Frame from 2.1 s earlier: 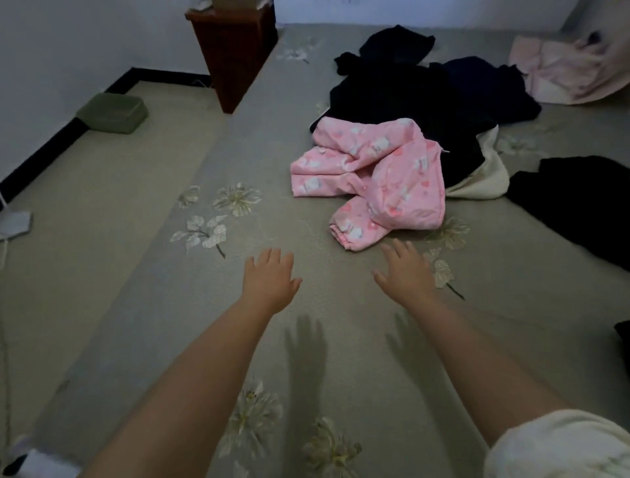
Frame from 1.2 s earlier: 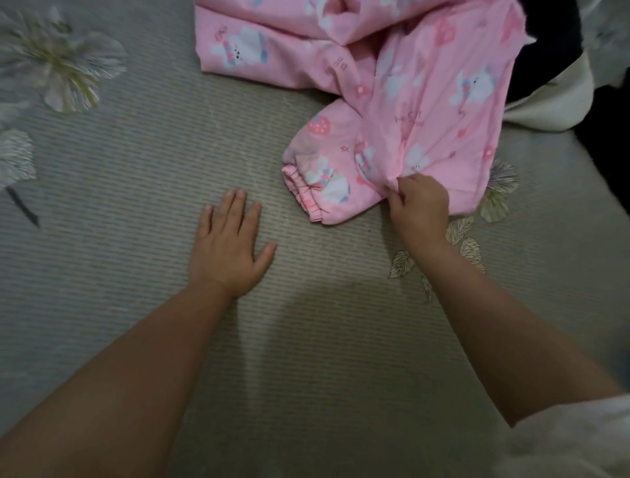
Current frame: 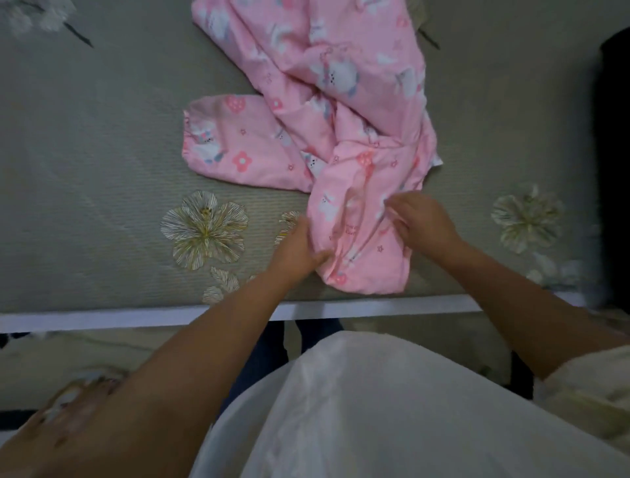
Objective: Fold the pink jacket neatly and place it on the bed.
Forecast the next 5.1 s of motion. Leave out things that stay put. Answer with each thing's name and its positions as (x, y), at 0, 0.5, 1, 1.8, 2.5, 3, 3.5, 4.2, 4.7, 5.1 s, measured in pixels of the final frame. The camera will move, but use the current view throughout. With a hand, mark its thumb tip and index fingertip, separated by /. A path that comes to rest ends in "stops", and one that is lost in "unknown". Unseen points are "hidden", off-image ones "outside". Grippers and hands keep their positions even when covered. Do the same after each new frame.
pink hooded jacket: (330, 118) (309, 116) (206, 188) outside (278, 34) (264, 56) (266, 189) (267, 164) (276, 166) (291, 182)
left hand: (329, 250)/(311, 220) (260, 205)/(254, 190) unknown
right hand: (403, 225)/(392, 205) (399, 173)/(392, 169) (305, 53)/(274, 21) unknown

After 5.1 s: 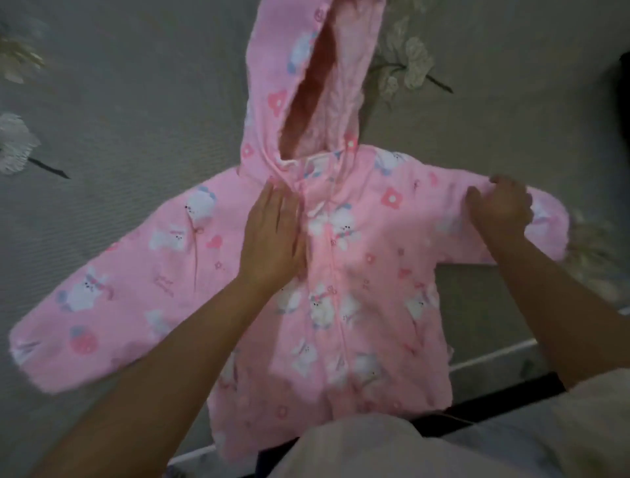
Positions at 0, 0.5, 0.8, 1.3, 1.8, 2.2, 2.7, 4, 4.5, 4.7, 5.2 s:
pink hooded jacket: (325, 271) (318, 272) (347, 307) (306, 291) (278, 325) (327, 288) (329, 298) (335, 309) (341, 343) (339, 324) (331, 302)
left hand: (297, 231)/(284, 201) (358, 279)/(351, 240) (273, 269)/(249, 250) (157, 351)/(149, 351) (114, 301)/(92, 294) (322, 282)/(332, 262) (284, 284)/(276, 262) (321, 265)/(313, 198) (296, 223)/(300, 192) (335, 324)/(312, 273) (327, 326)/(302, 275)
right hand: (472, 187)/(495, 181) (505, 219)/(526, 216) (366, 259)/(353, 238) (286, 272)/(272, 238) (270, 278)/(248, 244) (423, 226)/(430, 198) (357, 207)/(362, 214) (380, 280)/(366, 276) (355, 186)/(329, 165) (360, 287)/(326, 256) (355, 312)/(337, 277)

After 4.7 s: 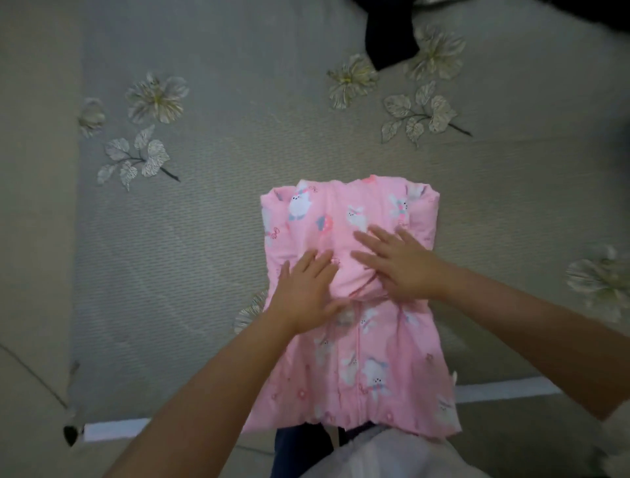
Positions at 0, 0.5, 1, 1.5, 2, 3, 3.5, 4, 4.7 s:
pink hooded jacket: (352, 301) (351, 292) (348, 305) (340, 271) (346, 245) (414, 220) (435, 225) (445, 216) (442, 220)
left hand: (348, 296)/(335, 257) (346, 314)/(329, 268) (334, 325)/(347, 289) (311, 280)/(314, 263) (244, 354)/(271, 267) (400, 160)/(410, 156) (395, 154)/(398, 139) (455, 199)/(455, 190) (427, 232)/(431, 202)
right hand: (373, 275)/(348, 246) (370, 302)/(357, 271) (464, 427)/(425, 411) (398, 234)/(393, 229) (401, 197)/(400, 204) (501, 258)/(484, 271) (533, 274)/(531, 291) (529, 276)/(533, 292) (463, 239)/(467, 221)

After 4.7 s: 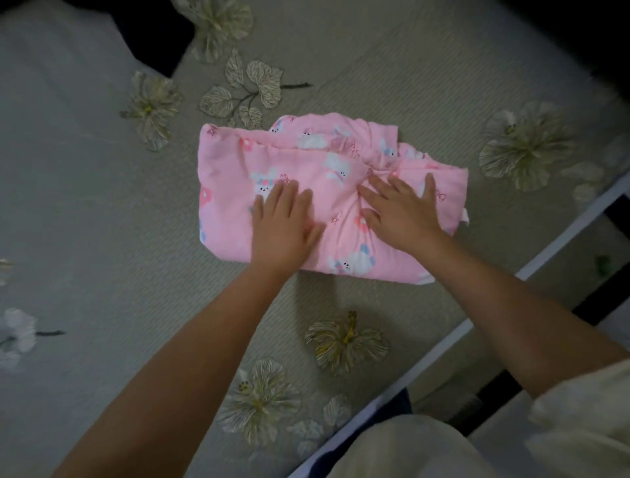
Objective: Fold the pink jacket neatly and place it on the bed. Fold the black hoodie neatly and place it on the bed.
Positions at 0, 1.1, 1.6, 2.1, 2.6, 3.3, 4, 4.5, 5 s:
pink hooded jacket: (330, 202) (381, 229) outside hidden outside outside outside outside hidden
left hand: (321, 229)/(306, 193) (335, 288)/(347, 265) (569, 175)/(561, 157) unknown
right hand: (361, 208)/(357, 182) (406, 270)/(398, 247) outside unknown

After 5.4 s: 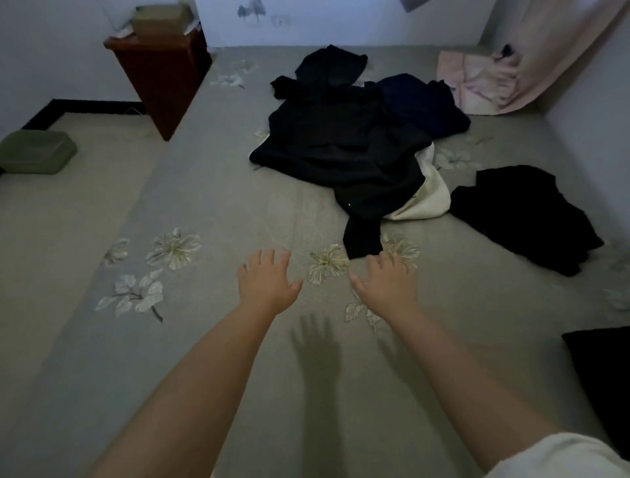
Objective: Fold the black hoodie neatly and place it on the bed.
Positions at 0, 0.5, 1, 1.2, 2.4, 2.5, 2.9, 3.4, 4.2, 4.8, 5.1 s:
black hoodie with cream hood: (349, 148) (349, 148) (370, 183) (356, 191) (354, 287) (332, 300) (286, 355) (291, 343) (274, 266) outside (224, 93)
small black garment: (320, 110) hidden hidden hidden (321, 194) (315, 198) (278, 237) (273, 219) stops
left hand: (300, 273)/(286, 244) (313, 273)/(300, 255) (313, 274)/(300, 255) (312, 276)/(300, 255) (247, 350)/(249, 348) (176, 397)/(186, 392) outside/(116, 470) (270, 460)/(272, 414) (167, 169)/(180, 159) unknown
right hand: (350, 270)/(370, 259) (357, 237)/(374, 227) (362, 228)/(367, 230) (360, 253)/(362, 256) (360, 379)/(355, 343) (332, 398)/(326, 361) (280, 461)/(284, 429) (383, 417)/(387, 381) (340, 156)/(349, 150) unknown

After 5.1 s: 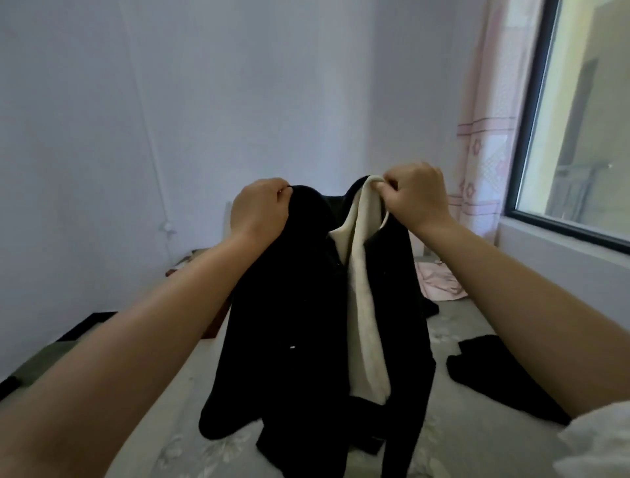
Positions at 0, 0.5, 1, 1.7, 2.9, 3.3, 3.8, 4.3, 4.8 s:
black hoodie with cream hood: (320, 320) (345, 398) outside outside outside outside outside outside outside
left hand: (286, 181)/(286, 189) (279, 217)/(283, 237) (242, 446)/(240, 433) outside outside outside outside outside outside
right hand: (376, 173)/(387, 189) (343, 209)/(352, 219) (320, 429)/(318, 427) outside outside (273, 349)/(275, 343) outside/(309, 474) outside outside

